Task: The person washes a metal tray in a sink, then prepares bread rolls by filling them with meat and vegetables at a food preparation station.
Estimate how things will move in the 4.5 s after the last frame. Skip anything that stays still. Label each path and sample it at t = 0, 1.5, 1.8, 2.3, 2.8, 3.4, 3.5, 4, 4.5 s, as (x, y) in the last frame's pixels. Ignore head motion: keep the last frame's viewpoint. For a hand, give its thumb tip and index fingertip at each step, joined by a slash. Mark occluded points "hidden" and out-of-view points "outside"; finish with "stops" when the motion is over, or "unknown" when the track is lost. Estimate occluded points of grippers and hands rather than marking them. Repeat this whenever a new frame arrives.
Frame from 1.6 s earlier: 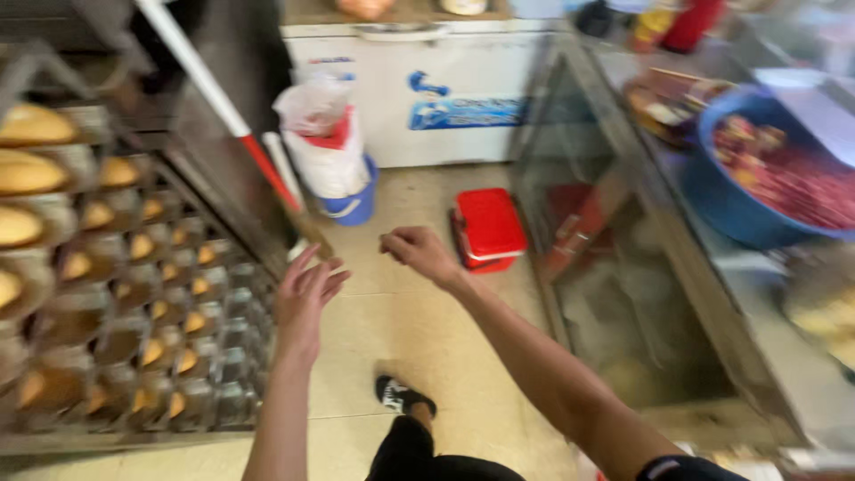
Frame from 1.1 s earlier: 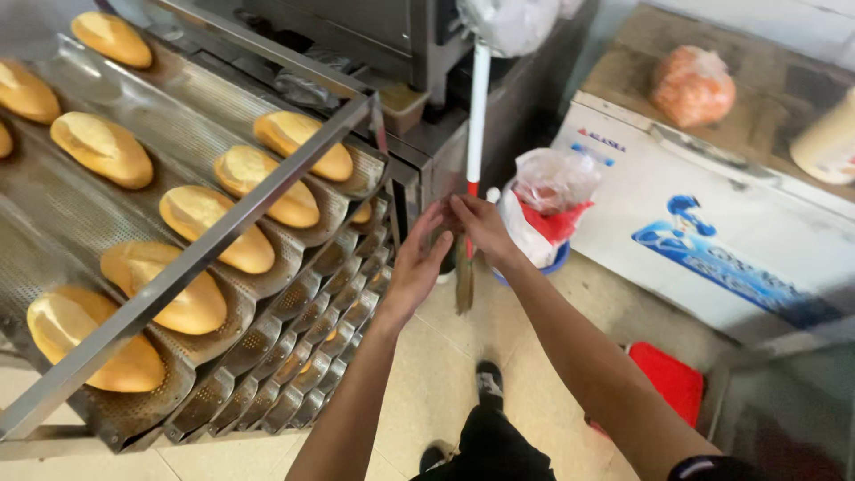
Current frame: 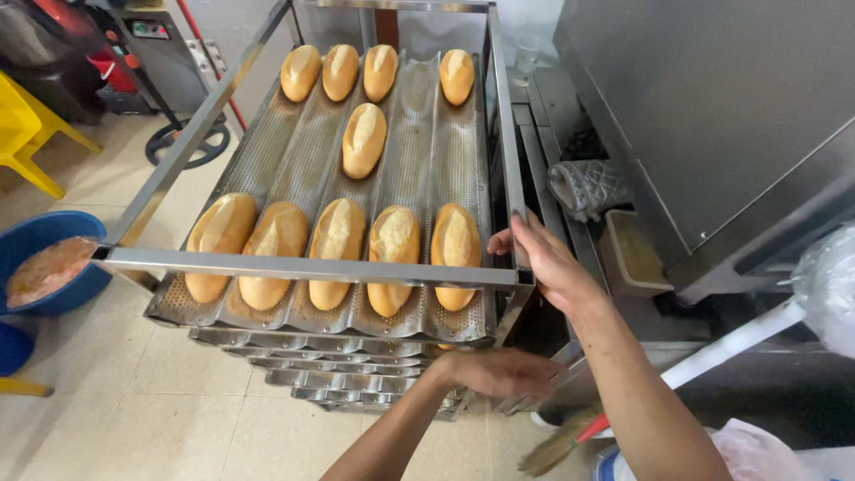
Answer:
dark patterned cloth: (583, 144) (596, 135) (560, 193) (292, 474) outside outside outside outside outside
left hand: (543, 397)/(562, 377) (542, 222)/(536, 215) (561, 221)/(538, 198) (222, 480)/(226, 453) outside outside outside outside outside
right hand: (516, 218)/(495, 224) (564, 125)/(570, 123) (596, 144)/(593, 134) (206, 463)/(172, 428) outside outside outside outside outside

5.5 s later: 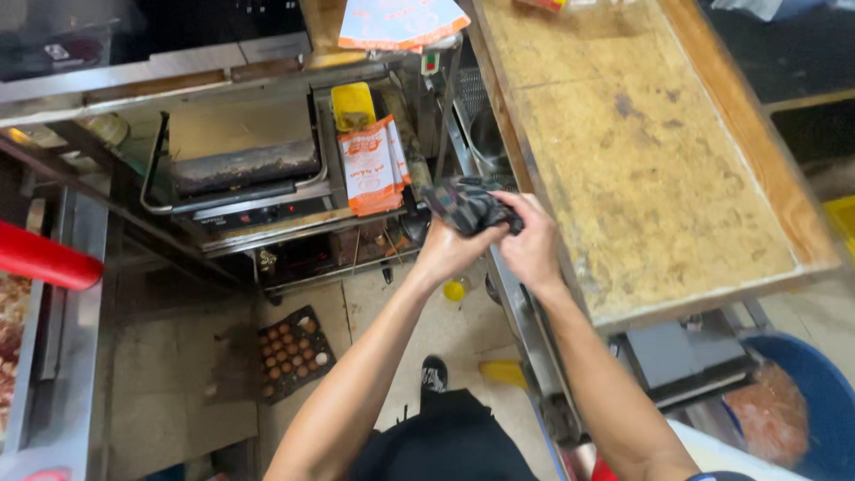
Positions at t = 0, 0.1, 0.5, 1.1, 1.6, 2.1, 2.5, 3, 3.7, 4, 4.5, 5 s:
dark patterned cloth: (470, 207) (510, 168) (582, 133) (582, 133) (582, 133) (582, 133) hidden hidden hidden hidden hidden hidden
white and orange paper sandwich bag: (370, 166) (370, 166) (370, 166) (370, 166) (371, 164) (367, 156) (305, 280) outside outside outside (214, 297) (225, 227)
metal tongs: outside outside outside outside outside outside outside outside outside outside (157, 228) (275, 229)
left hand: (502, 226)/(494, 203) (517, 193)/(510, 170) (410, 172)/(410, 166) (195, 373)/(193, 364) (257, 307)/(256, 299) (365, 211)/(329, 183) (264, 268)/(267, 264) outside outside outside (181, 304)/(178, 305) (203, 227)/(198, 219)
right hand: (497, 222)/(500, 186) (550, 177)/(547, 150) (497, 111)/(498, 105) (369, 177)/(393, 165) (397, 174)/(402, 169) (371, 162)/(366, 156) (277, 238)/(270, 232) outside outside outside (208, 257)/(204, 245) (294, 240)/(291, 247)

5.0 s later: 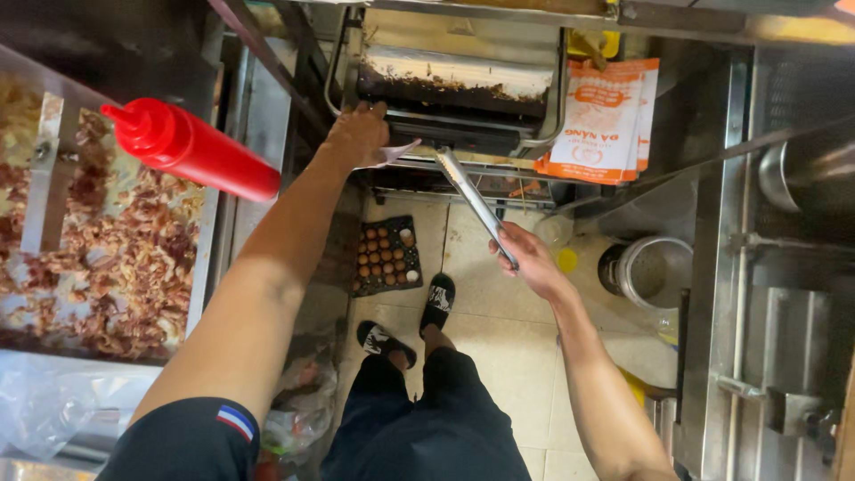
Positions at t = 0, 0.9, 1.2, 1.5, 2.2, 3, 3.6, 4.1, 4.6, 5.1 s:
white and orange paper sandwich bag: (394, 154) (387, 72) (385, 44) (372, 139) (364, 191) outside (36, 459) outside outside outside
metal tongs: (476, 204) (444, 104) (448, 91) (501, 230) (496, 220) (227, 442) (185, 450) (154, 450) (158, 283) (173, 280)
toasted bread roll sandwich: hidden (440, 66) (437, 72) (461, 184) (429, 180) (172, 430) (156, 448) outside outside outside
clear plastic bag: (67, 408) (67, 408) (67, 408) (67, 408) (67, 408) (67, 408) (67, 408) (67, 408) (67, 408) (42, 412)
left hand: (379, 156)/(374, 142) (368, 2)/outside (371, 14)/outside (381, 119)/(359, 114) (366, 179)/(353, 168) outside outside outside outside outside
right hand: (501, 234)/(489, 234) (450, 136)/(448, 134) (448, 116)/(452, 109) (521, 253)/(515, 241) (548, 246)/(532, 229) (252, 456)/(238, 428) (183, 479)/(180, 446) (151, 462)/(152, 447) (180, 303)/(172, 277) (37, 421)/(11, 398)

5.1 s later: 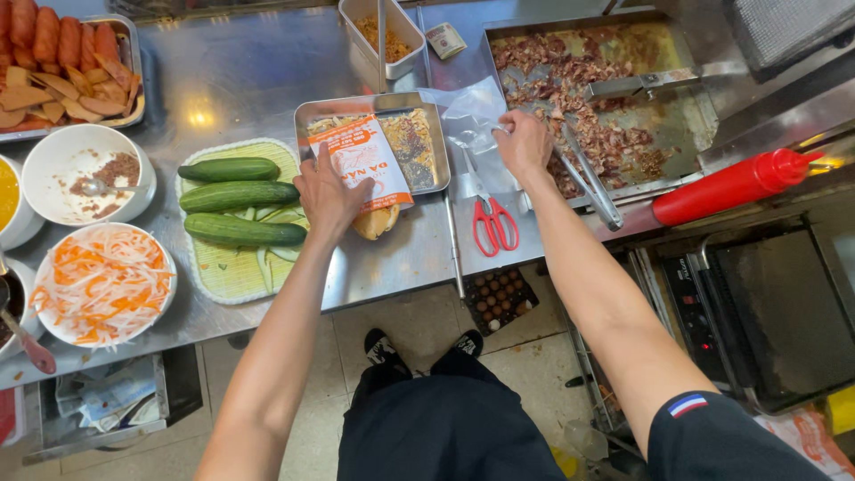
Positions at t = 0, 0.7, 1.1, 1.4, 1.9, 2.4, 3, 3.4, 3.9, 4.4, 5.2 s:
white and orange paper sandwich bag: (358, 160) (357, 166) (357, 166) (357, 166) (357, 166) (359, 168) (378, 154) (323, 230) (336, 187) (382, 192) (506, 55)
toasted bread roll sandwich: (374, 218) (373, 219) (373, 219) (373, 219) (373, 219) (386, 210) (399, 205) (341, 260) (346, 206) (349, 202) (518, 39)
clear plastic bag: (474, 127) (552, 145) (490, 202) (411, 183) (298, 278) (290, 278) (284, 275) (269, 262) (321, 188) (368, 169) outside
left hand: (371, 183)/(325, 144) (507, 157)/(513, 162) (467, 209)/(464, 208) (422, 225)/(418, 227) (241, 268)/(221, 280) (198, 308)/(213, 310) (174, 261)/(183, 227) (136, 305)/(230, 250) (309, 223)/(253, 148) (281, 89)/(277, 102) outside
right hand: (493, 134)/(507, 114) (603, 132)/(574, 124) (545, 145)/(539, 135) (456, 219)/(455, 207) (344, 280)/(326, 206) (352, 189)/(362, 162) (403, 194)/(390, 191) (359, 252)/(343, 260) (344, 218)/(333, 204) (457, 181)/(424, 158) outside

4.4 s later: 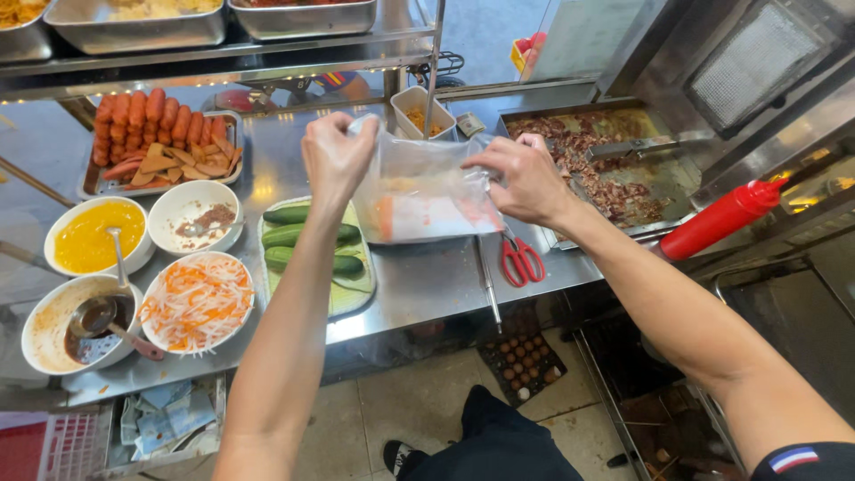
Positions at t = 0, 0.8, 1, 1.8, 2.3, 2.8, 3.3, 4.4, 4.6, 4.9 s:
white and orange paper sandwich bag: (430, 214) (520, 120) (495, 80) (418, 31) hidden hidden hidden hidden hidden hidden
toasted bread roll sandwich: (407, 216) (528, 105) (506, 69) (423, 26) hidden hidden hidden hidden hidden hidden
clear plastic bag: (425, 187) (537, 68) (504, 36) (423, 21) hidden hidden hidden hidden hidden hidden
left hand: (376, 121)/(367, 134) (514, 39)/(500, 29) (486, 71)/(481, 69) (439, 120)/(437, 117) (389, 148)/(365, 109) (214, 373)/(217, 349) outside unknown
right hand: (496, 186)/(471, 170) (536, 4)/outside outside outside outside (278, 195)/(262, 200) outside unknown

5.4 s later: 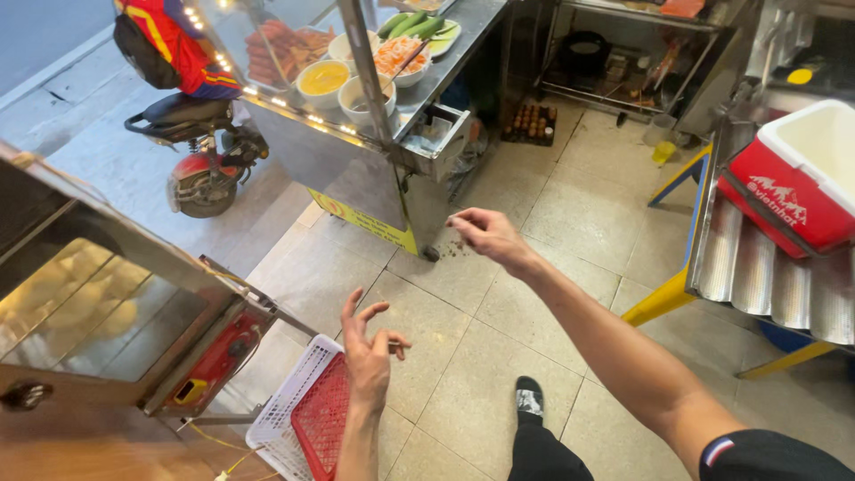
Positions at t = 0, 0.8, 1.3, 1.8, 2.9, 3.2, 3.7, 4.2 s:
folded banknote: outside outside outside outside outside (474, 75) (427, 117) hidden
left hand: (383, 324)/(362, 289) (526, 60)/(524, 59) outside outside outside (509, 53)/(497, 59) (496, 153)/(482, 160) (423, 408)/(399, 391)
right hand: (455, 223)/(447, 225) (557, 14)/(550, 22) outside outside outside (464, 79)/(467, 89) (409, 154)/(402, 166) (326, 364)/(325, 383)

